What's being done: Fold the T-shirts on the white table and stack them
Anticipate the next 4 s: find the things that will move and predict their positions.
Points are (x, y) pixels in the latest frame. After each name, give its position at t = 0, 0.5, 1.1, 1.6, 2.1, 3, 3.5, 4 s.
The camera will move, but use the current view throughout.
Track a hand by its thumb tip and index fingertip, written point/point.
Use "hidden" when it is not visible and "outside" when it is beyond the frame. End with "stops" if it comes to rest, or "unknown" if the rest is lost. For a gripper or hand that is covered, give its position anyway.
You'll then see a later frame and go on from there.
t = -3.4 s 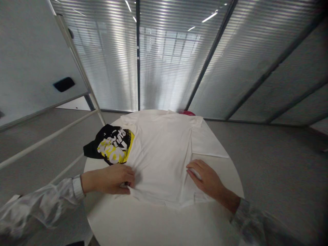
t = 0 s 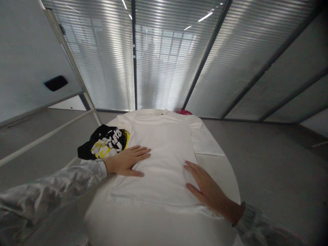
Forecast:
left hand: (140, 178)/(153, 156) (150, 165)/(157, 146) (150, 180)/(158, 155) (149, 180)/(157, 155) unknown
right hand: (189, 183)/(184, 168) (176, 148)/(174, 135) (175, 130)/(179, 121) (183, 122)/(188, 119) (160, 122)/(162, 114) (143, 127)/(144, 120) (153, 110)/(149, 116) (146, 115)/(144, 116)

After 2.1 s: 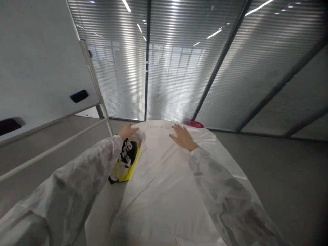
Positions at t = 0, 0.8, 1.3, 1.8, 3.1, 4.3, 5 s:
right hand: (170, 135)/(172, 126) (153, 139)/(154, 132) (164, 122)/(159, 128) (156, 127)/(155, 128) (169, 132)/(169, 127) (156, 127)/(155, 125) (167, 142)/(165, 138)

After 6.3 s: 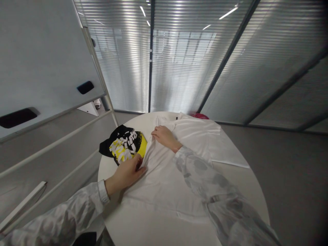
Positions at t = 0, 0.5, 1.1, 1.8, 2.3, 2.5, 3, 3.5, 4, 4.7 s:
white T-shirt: (172, 158) (174, 157) (179, 159) (180, 156) (182, 157) (182, 157) (183, 157) (183, 156) (177, 157) (176, 157)
left hand: (144, 168)/(140, 165) (140, 176)/(141, 173) (164, 203)/(170, 184) (155, 172)/(151, 170) (151, 174)/(150, 174) (152, 175)/(150, 176) (161, 128)/(156, 131) (160, 131)/(159, 129) (160, 130)/(159, 129) (163, 132)/(163, 127)
right hand: (153, 135)/(152, 136) (162, 133)/(159, 133) (169, 139)/(168, 137) (164, 175)/(165, 170) (166, 183)/(162, 184) (163, 194)/(161, 193) (160, 232)/(156, 210) (164, 191)/(163, 188) (171, 134)/(171, 133) (179, 128)/(178, 128)

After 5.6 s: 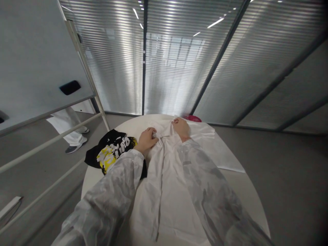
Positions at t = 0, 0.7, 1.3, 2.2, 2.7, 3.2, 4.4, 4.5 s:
white T-shirt: (170, 163) (171, 163) (173, 163) (177, 163) (178, 163) (177, 163) stops
left hand: (156, 139)/(157, 132) (157, 138)/(155, 131) (152, 133)/(150, 135) (158, 135)/(157, 129) (161, 139)/(160, 133) stops
right hand: (173, 123)/(174, 123) (166, 138)/(165, 131) (156, 163)/(152, 153) (171, 196)/(163, 176) unknown

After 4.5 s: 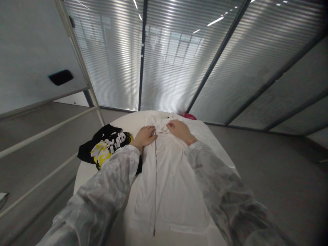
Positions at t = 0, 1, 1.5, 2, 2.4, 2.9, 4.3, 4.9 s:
left hand: (156, 136)/(157, 130) (156, 136)/(156, 130) (156, 136)/(156, 130) (156, 135)/(156, 129) (180, 157)/(186, 151) (182, 149)/(182, 148) (173, 171)/(176, 169) (173, 166)/(164, 162)
right hand: (169, 125)/(169, 126) (186, 114)/(184, 112) (183, 152)/(185, 148) (196, 175)/(198, 176) (188, 184)/(187, 179) (202, 199)/(202, 202) (182, 212)/(183, 216) (175, 219)/(176, 214)

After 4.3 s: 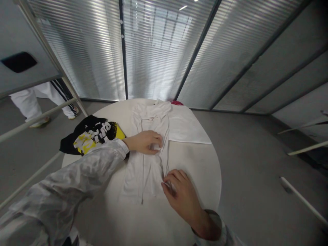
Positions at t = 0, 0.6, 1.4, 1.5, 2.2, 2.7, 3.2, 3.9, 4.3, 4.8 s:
left hand: (158, 151)/(160, 149) (158, 147)/(150, 146) (159, 143)/(154, 144) (160, 143)/(155, 144) (170, 140)/(163, 143) (166, 149)/(164, 147) (166, 166)/(171, 165) (169, 184)/(180, 174) (172, 196)/(182, 178) (149, 183)/(160, 174)
right hand: (165, 182)/(165, 185) (160, 189)/(161, 185) (184, 190)/(180, 193) (185, 189)/(182, 192) (177, 182)/(175, 183) (175, 182)/(171, 180) (202, 177)/(202, 169) (206, 166)/(203, 167) (186, 173)/(185, 171) (161, 197)/(157, 195)

